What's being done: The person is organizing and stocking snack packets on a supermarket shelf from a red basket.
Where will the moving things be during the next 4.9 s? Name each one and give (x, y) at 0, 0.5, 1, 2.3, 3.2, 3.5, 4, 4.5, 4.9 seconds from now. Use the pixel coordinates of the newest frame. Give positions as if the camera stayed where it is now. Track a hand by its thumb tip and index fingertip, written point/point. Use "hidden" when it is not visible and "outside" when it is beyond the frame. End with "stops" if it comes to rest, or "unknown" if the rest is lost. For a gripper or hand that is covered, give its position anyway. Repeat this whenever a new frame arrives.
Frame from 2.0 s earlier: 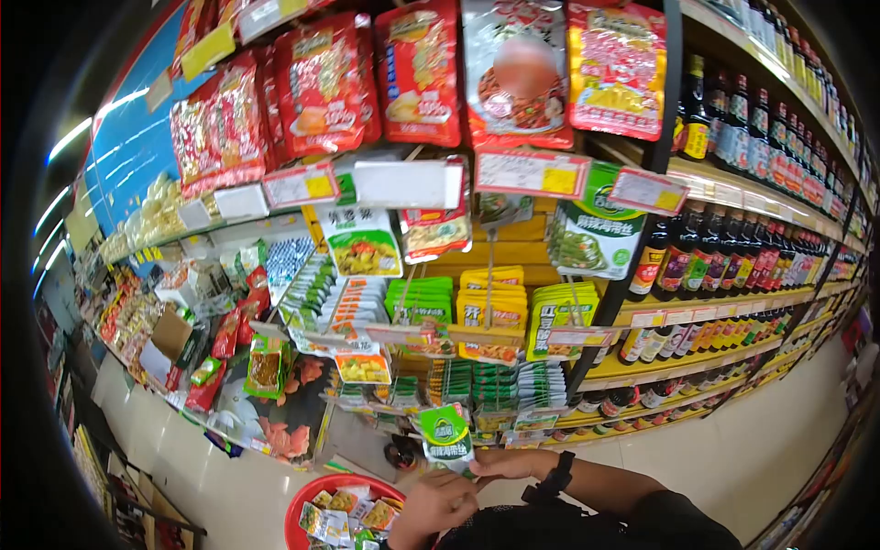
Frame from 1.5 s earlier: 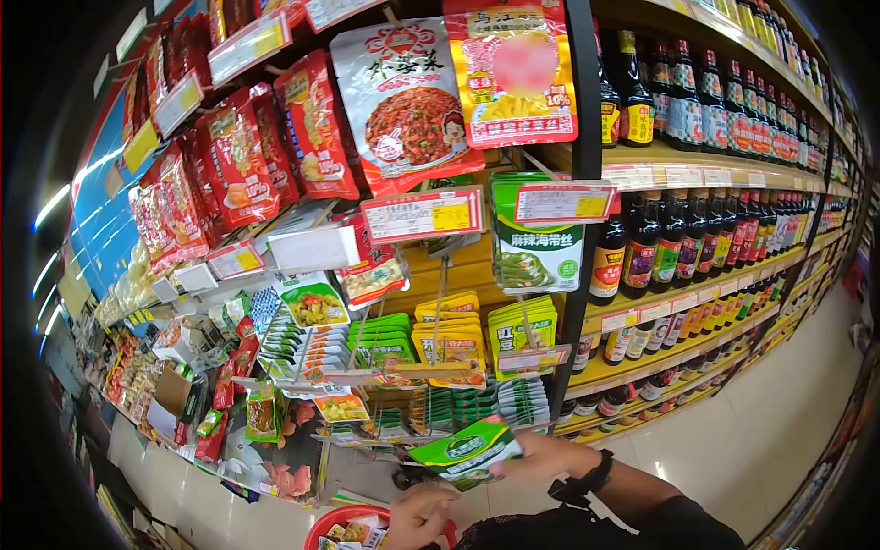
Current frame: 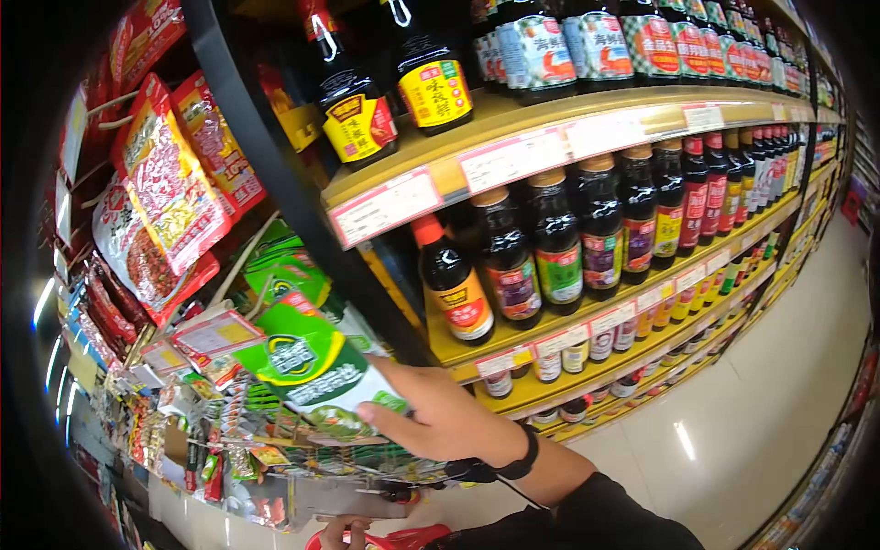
green and white kelp snack packet: (316, 371) (311, 374) (322, 365) (309, 372) (298, 363) (309, 333) (319, 325) stops
left hand: (358, 526)/(361, 522) (373, 527)/(374, 524) (369, 526)/(370, 524) (391, 517)/(392, 518) (394, 526)/(390, 523) (397, 522)/(395, 519) (376, 543)/(375, 539) outside outside
right hand: (366, 408)/(356, 357) (357, 408)/(343, 355) (369, 410)/(358, 358) (367, 409)/(358, 334) (355, 404)/(349, 316) (358, 373)/(331, 316) (374, 362)/(353, 323) (383, 356)/(374, 315) (416, 392)/(410, 358)

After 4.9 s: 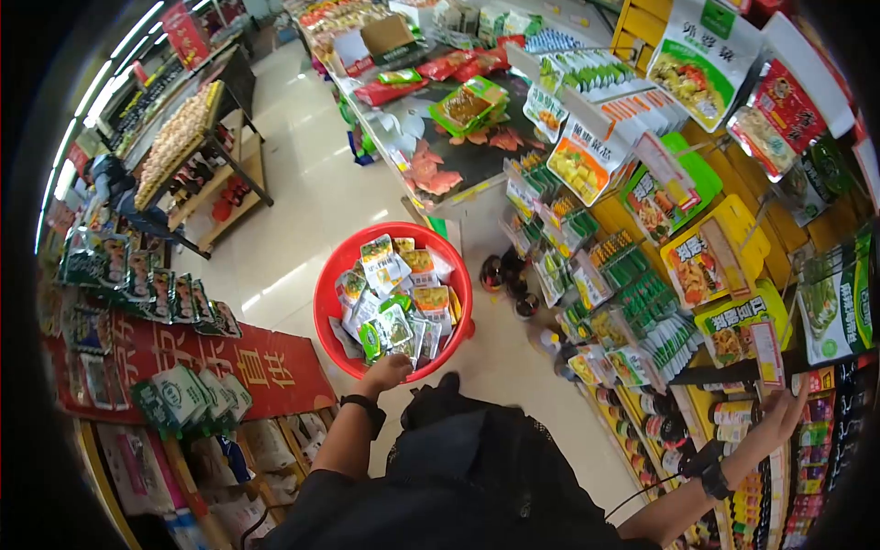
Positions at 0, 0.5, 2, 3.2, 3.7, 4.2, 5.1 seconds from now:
green and white kelp snack packet: (393, 324) (393, 324) (406, 320) (758, 365) (805, 395) (809, 393) (818, 368)
left hand: (412, 369)/(410, 368) (381, 335)/(375, 323) (387, 295)/(399, 290) (449, 274)/(458, 281) (527, 295)/(530, 303) (586, 336)/(588, 336) (582, 333)/(585, 333)
right hand: (789, 391)/(807, 375) (642, 487)/(643, 481) (537, 378)/(550, 359) (754, 416)/(769, 391) (810, 441)/(828, 423) (812, 441)/(830, 422) (831, 397)/(848, 383)

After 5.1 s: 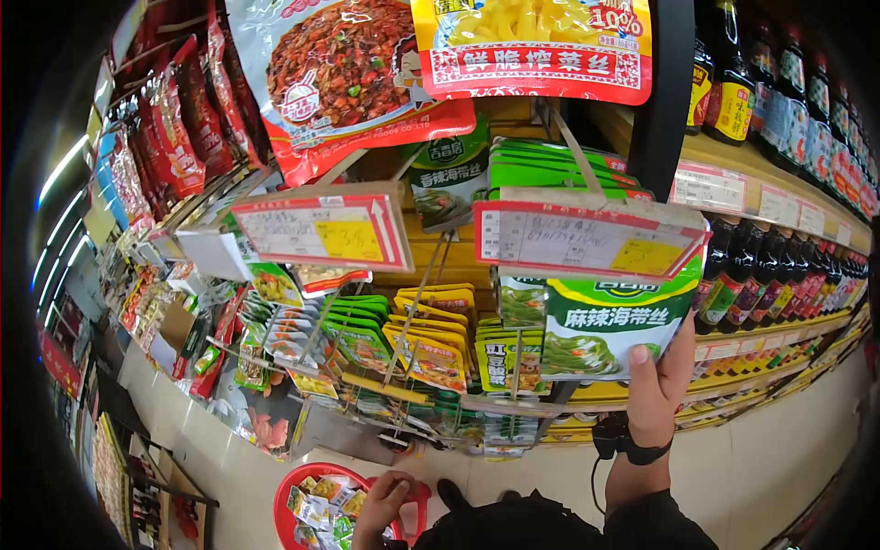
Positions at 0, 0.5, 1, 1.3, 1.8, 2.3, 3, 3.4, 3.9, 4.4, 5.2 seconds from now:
green and white kelp snack packet: (619, 311) (596, 321) (590, 320) (588, 317) (607, 328) (587, 308) (581, 313) (571, 285) (555, 284) (560, 272) (560, 272)
red and white price tag holder: (588, 241) (588, 241) (588, 241) (588, 241) (587, 209) (594, 158) (579, 190) (577, 223) (591, 236) stops
left hand: (405, 483)/(411, 479) (411, 469)/(417, 465) (403, 472)/(409, 466) (386, 476)/(393, 450) (489, 424)/(527, 381) (480, 435)/(537, 405) (488, 437)/(531, 399) (490, 444)/(526, 409) (438, 451)/(459, 429) (360, 490)/(361, 482) outside
right hand: (639, 347)/(665, 287) (622, 334)/(640, 285) (617, 330)/(631, 281) (617, 339)/(629, 287) (632, 363)/(654, 303) (623, 345)/(640, 281) (620, 352)/(641, 283) (606, 323)/(622, 265) (592, 354)/(598, 310) (602, 329)/(595, 327) (619, 348)/(642, 315)

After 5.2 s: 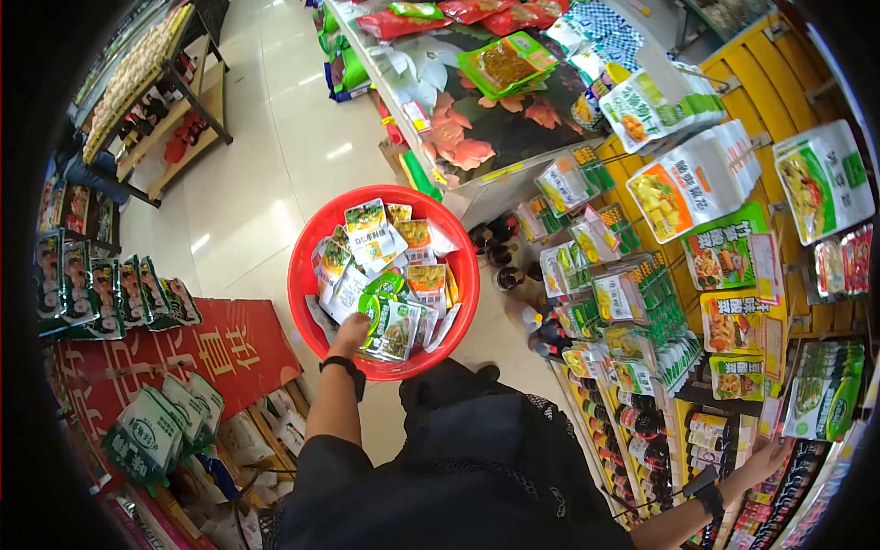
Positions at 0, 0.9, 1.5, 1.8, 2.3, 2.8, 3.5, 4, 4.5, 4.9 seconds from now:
green and white kelp snack packet: (389, 327) (392, 322) (395, 304) (427, 307) (521, 345) (666, 438) (740, 463) (813, 394) (828, 370) (839, 367)
left hand: (367, 323)/(370, 322) (364, 331)/(360, 326) (371, 304)/(368, 303) (394, 288)/(396, 284) (497, 311)/(497, 312) (681, 389)/(678, 388) (748, 476)/(767, 449) (815, 407)/(832, 379) (836, 372)/(852, 335) (848, 370)/(860, 330)
right hand: (779, 437)/(789, 435) (753, 431)/(751, 428) (736, 434)/(741, 424) (743, 440)/(757, 431) (766, 457)/(777, 447) (743, 485)/(753, 473) (737, 478)/(738, 473) (784, 465)/(793, 453) (773, 440)/(786, 430) (768, 435)/(784, 422)

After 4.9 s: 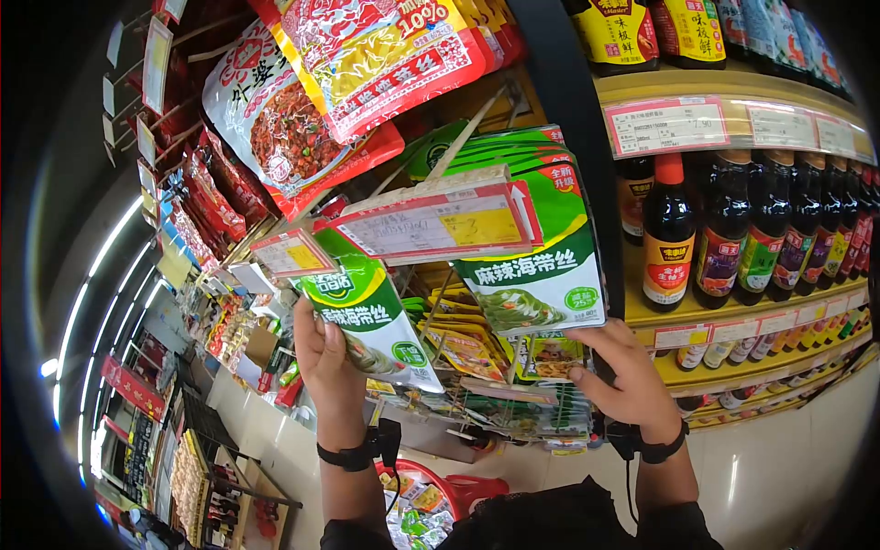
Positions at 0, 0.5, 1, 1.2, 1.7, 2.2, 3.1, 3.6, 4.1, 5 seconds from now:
green and white kelp snack packet: (363, 316) (363, 319) (393, 279) (416, 257) (432, 251) (447, 215) (448, 223) (442, 239) (426, 250) (413, 272)
green and white kelp snack packet: (435, 157) (435, 157) hidden hidden hidden (413, 163) (415, 181) (418, 199) hidden hidden
left hand: (334, 322)/(325, 281) (331, 320)/(326, 281) (356, 274)/(353, 252) (383, 255)/(374, 238) (401, 239)/(401, 229) (406, 181)/(405, 182) (415, 164)/(405, 156) (394, 177)/(389, 176) (365, 193)/(361, 185) (342, 232)/(343, 211)

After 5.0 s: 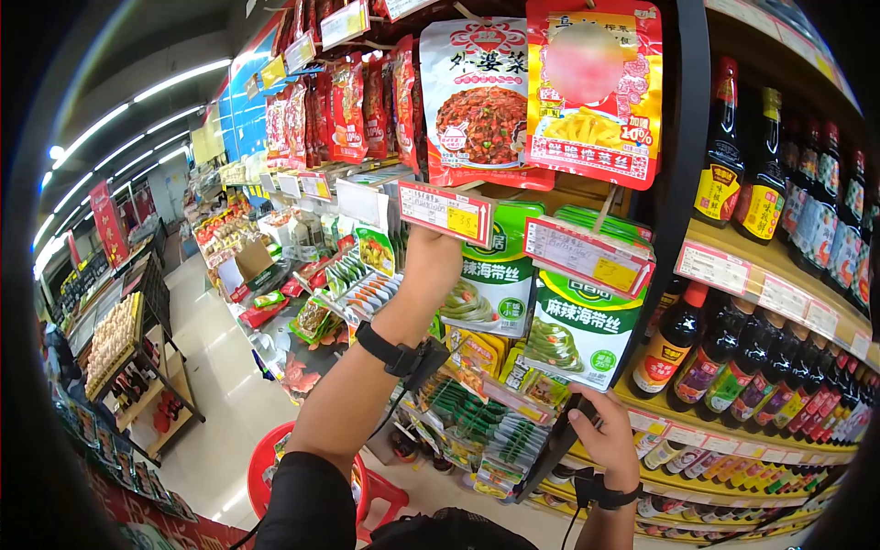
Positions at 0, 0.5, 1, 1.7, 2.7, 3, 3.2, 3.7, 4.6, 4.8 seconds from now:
left hand: (467, 216)/(475, 201) (476, 227)/(492, 197) (455, 225)/(478, 203) (359, 298)/(382, 283) (292, 461)/(298, 457) (292, 492)/(296, 491) (301, 508)/(305, 508) (313, 523)/(308, 524) (315, 530)/(314, 528) (318, 530)/(316, 529)
right hand: (575, 414)/(576, 388) (574, 413)/(577, 387) (569, 411)/(573, 386) (567, 408)/(571, 384) (613, 425)/(629, 385) (594, 416)/(615, 379) (577, 411)/(609, 379) (533, 476)/(551, 454) (473, 458)/(490, 440) (468, 459)/(485, 440)

